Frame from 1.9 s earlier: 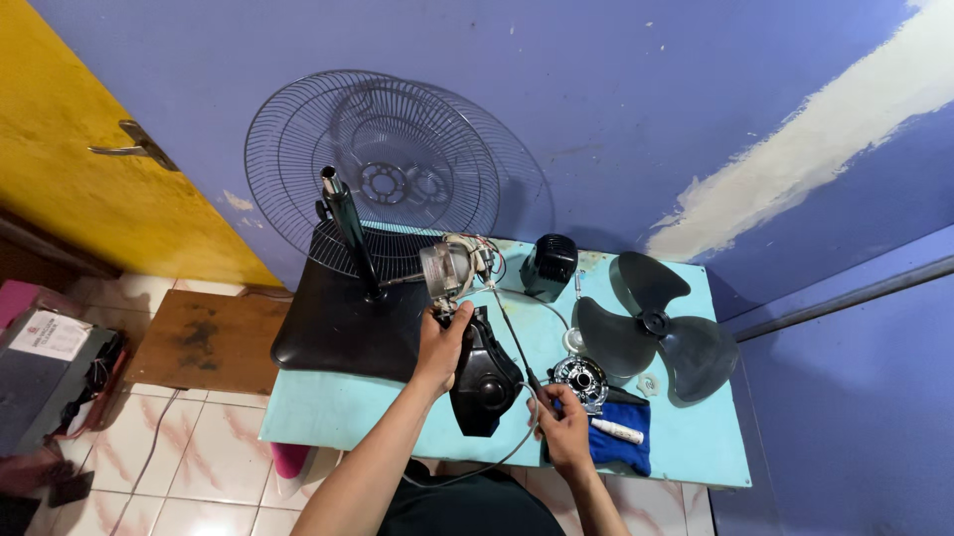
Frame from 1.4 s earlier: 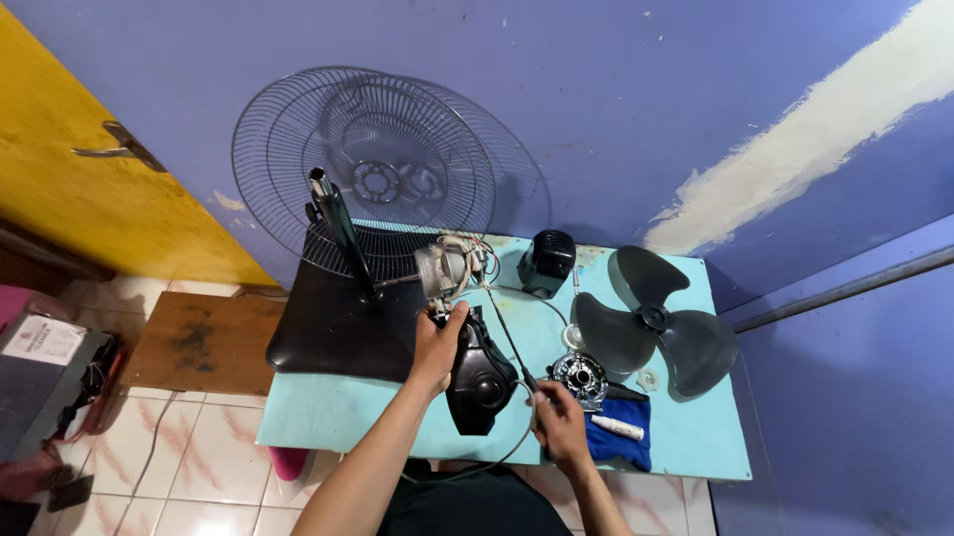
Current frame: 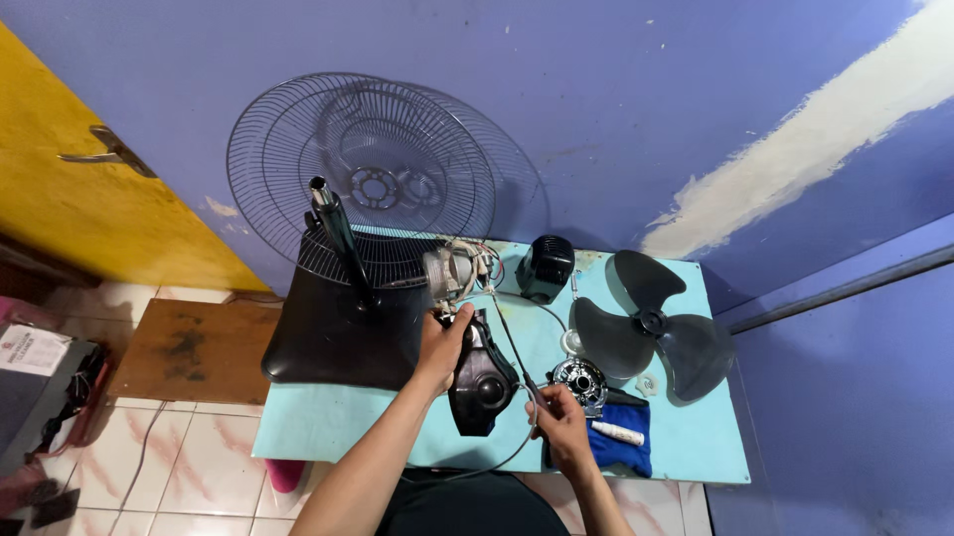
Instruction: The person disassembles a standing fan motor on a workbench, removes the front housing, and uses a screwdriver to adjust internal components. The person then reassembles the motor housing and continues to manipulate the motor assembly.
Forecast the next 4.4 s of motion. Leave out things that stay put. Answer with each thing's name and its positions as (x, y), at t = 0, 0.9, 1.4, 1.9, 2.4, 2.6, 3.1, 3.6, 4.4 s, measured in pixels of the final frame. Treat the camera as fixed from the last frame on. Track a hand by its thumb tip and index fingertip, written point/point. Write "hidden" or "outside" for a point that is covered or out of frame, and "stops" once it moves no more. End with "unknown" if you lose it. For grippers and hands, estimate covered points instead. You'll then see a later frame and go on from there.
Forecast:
fan motor assembly with black neck housing: (453, 278) (455, 283) (463, 289) (466, 294) (463, 295) (461, 300) (461, 303) (464, 296) (460, 291)
long screwdriver with dark red handle: (526, 375) (520, 384) (515, 393) (516, 397) (527, 395) (529, 389) (531, 389) (546, 370) (534, 317)
left hand: (469, 307)/(460, 306) (468, 314)/(457, 310) (475, 319)/(461, 317) (476, 325)/(461, 318) (475, 323)/(460, 318) (472, 328)/(459, 325) (468, 331)/(456, 329) (469, 325)/(461, 324) (476, 321)/(475, 318)
right hand: (529, 402)/(535, 400) (534, 404)/(527, 400) (526, 407)/(515, 411) (519, 403)/(513, 407) (527, 401)/(529, 399) (528, 388)/(530, 375) (529, 391)/(528, 377) (529, 367)/(521, 367) (514, 315)/(512, 321)

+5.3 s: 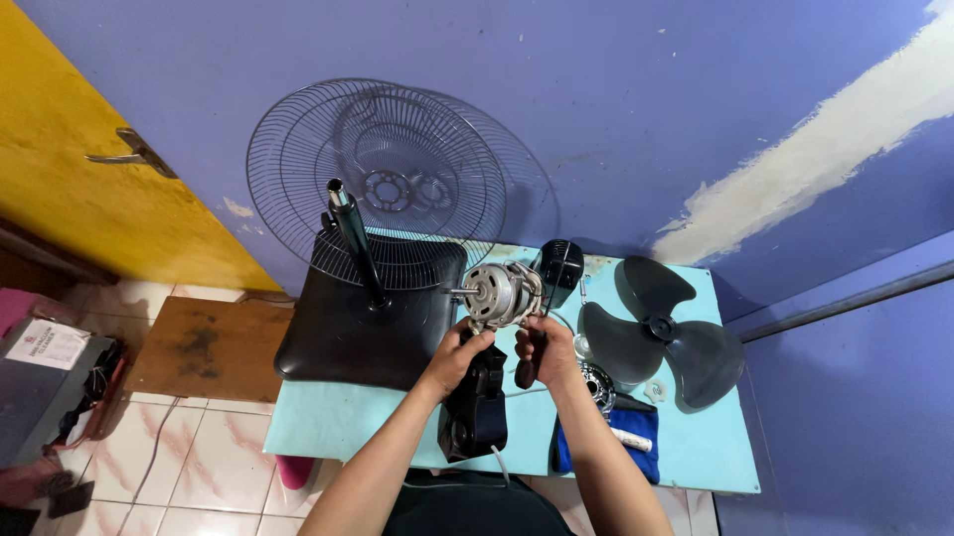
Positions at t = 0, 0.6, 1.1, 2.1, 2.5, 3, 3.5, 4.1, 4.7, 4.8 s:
fan motor assembly with black neck housing: (495, 299) (498, 297) (493, 304) (512, 302) (518, 301) (505, 319) (491, 330) (489, 334) stops
long screwdriver with dark red handle: (538, 328) (553, 334) (550, 346) (562, 333) (563, 338) (545, 356) (534, 367) (522, 379) (514, 387) (517, 387)
left hand: (490, 336)/(495, 325) (482, 322)/(479, 310) (501, 339)/(483, 323) (509, 328)/(501, 294) (519, 320)/(507, 290) (506, 344)/(492, 314) (480, 372)/(476, 350) (481, 365)/(475, 368) stops
right hand: (535, 319)/(529, 322) (532, 329)/(537, 316) (520, 341)/(523, 325) (541, 314)/(537, 327) (543, 321)/(534, 336) (527, 344)/(525, 352) (512, 358)/(514, 365) (502, 367)/(503, 377) (495, 372)/(492, 381) (497, 373)/(495, 381)

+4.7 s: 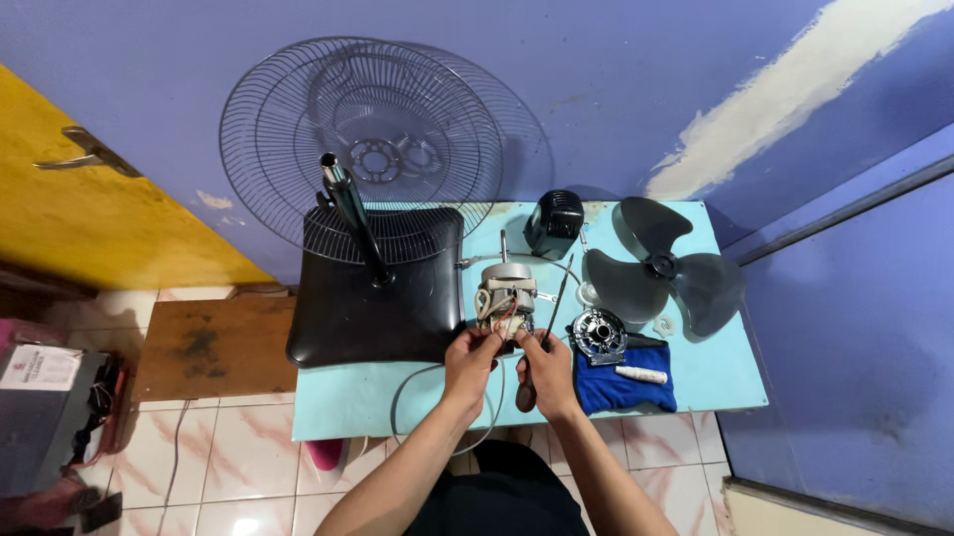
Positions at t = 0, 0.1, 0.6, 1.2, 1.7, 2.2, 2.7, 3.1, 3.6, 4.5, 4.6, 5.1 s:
long screwdriver with dark red handle: (543, 344) (545, 343) (554, 331) (560, 347) (567, 392) (544, 397) (543, 398) (586, 388) (613, 345) (604, 275) (602, 273) (575, 270)
left hand: (499, 331)/(496, 333) (500, 330)/(497, 333) (512, 321)/(504, 331) (507, 314)/(505, 327) (503, 310)/(504, 321) stops
right hand: (522, 332)/(519, 341) (523, 333)/(522, 341) (532, 321)/(534, 331) (558, 339)/(555, 336) (569, 390)/(561, 373) (546, 391)/(534, 378) (547, 392)/(535, 379) (583, 400)/(586, 378) (615, 360)/(620, 328) (619, 261)/(625, 248) (617, 258)/(623, 246) (581, 262)/(640, 215)

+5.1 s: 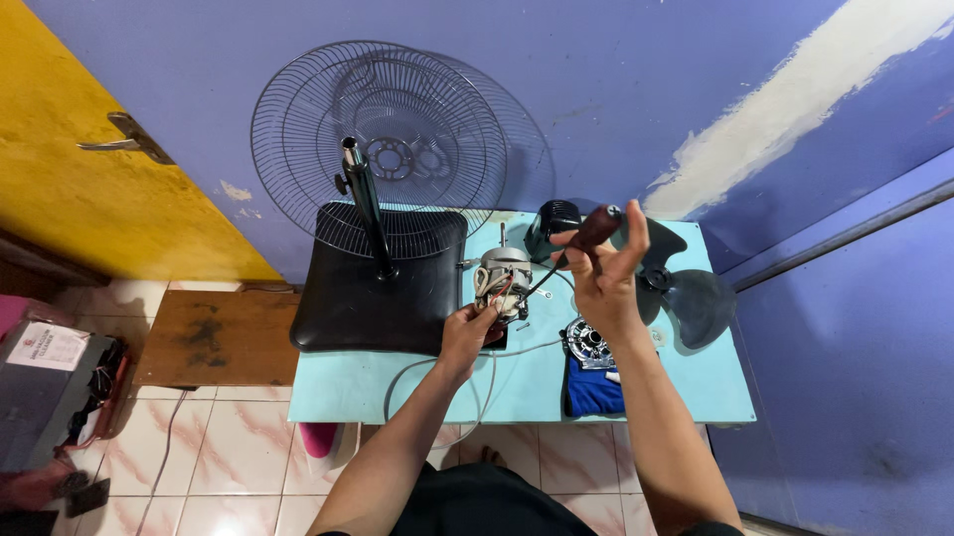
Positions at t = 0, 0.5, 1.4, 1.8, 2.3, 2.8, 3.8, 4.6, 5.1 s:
long screwdriver with dark red handle: (566, 258) (553, 257) (556, 256) (558, 254) (558, 258) (564, 254) (549, 275) (533, 282) (580, 292)
right hand: (573, 251)/(627, 208) (561, 238)/(587, 202) (572, 236)/(602, 199) (554, 252)/(587, 224) (537, 269)/(548, 263) (537, 271)/(550, 270) (537, 308)/(536, 305) (528, 308)/(528, 309) (560, 315)/(559, 315)

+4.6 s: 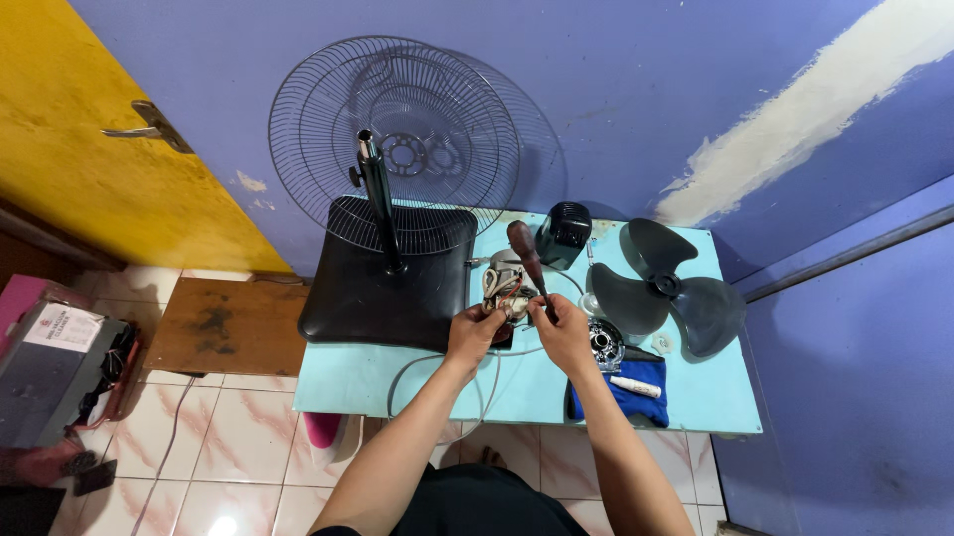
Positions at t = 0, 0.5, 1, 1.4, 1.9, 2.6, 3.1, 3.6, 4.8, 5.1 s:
long screwdriver with dark red handle: (538, 280) (585, 292) (567, 294) (545, 271) (545, 275) (551, 317) stops
left hand: (505, 311)/(505, 317) (503, 309)/(505, 316) (502, 314)/(505, 315) (502, 312)/(504, 315) (502, 314)/(503, 318) (502, 311)/(506, 313) (499, 311)/(504, 315) (498, 306)/(502, 311) (481, 314)/(478, 314) (464, 280)/(465, 270)
right hand: (532, 306)/(532, 307) (563, 315)/(563, 315) (548, 315)/(548, 316) (534, 301)/(535, 303) (542, 303)/(543, 305) (550, 344)/(557, 345) (533, 311)/(536, 301) (511, 355)/(509, 349) (511, 329)/(517, 309) (508, 329)/(515, 310)

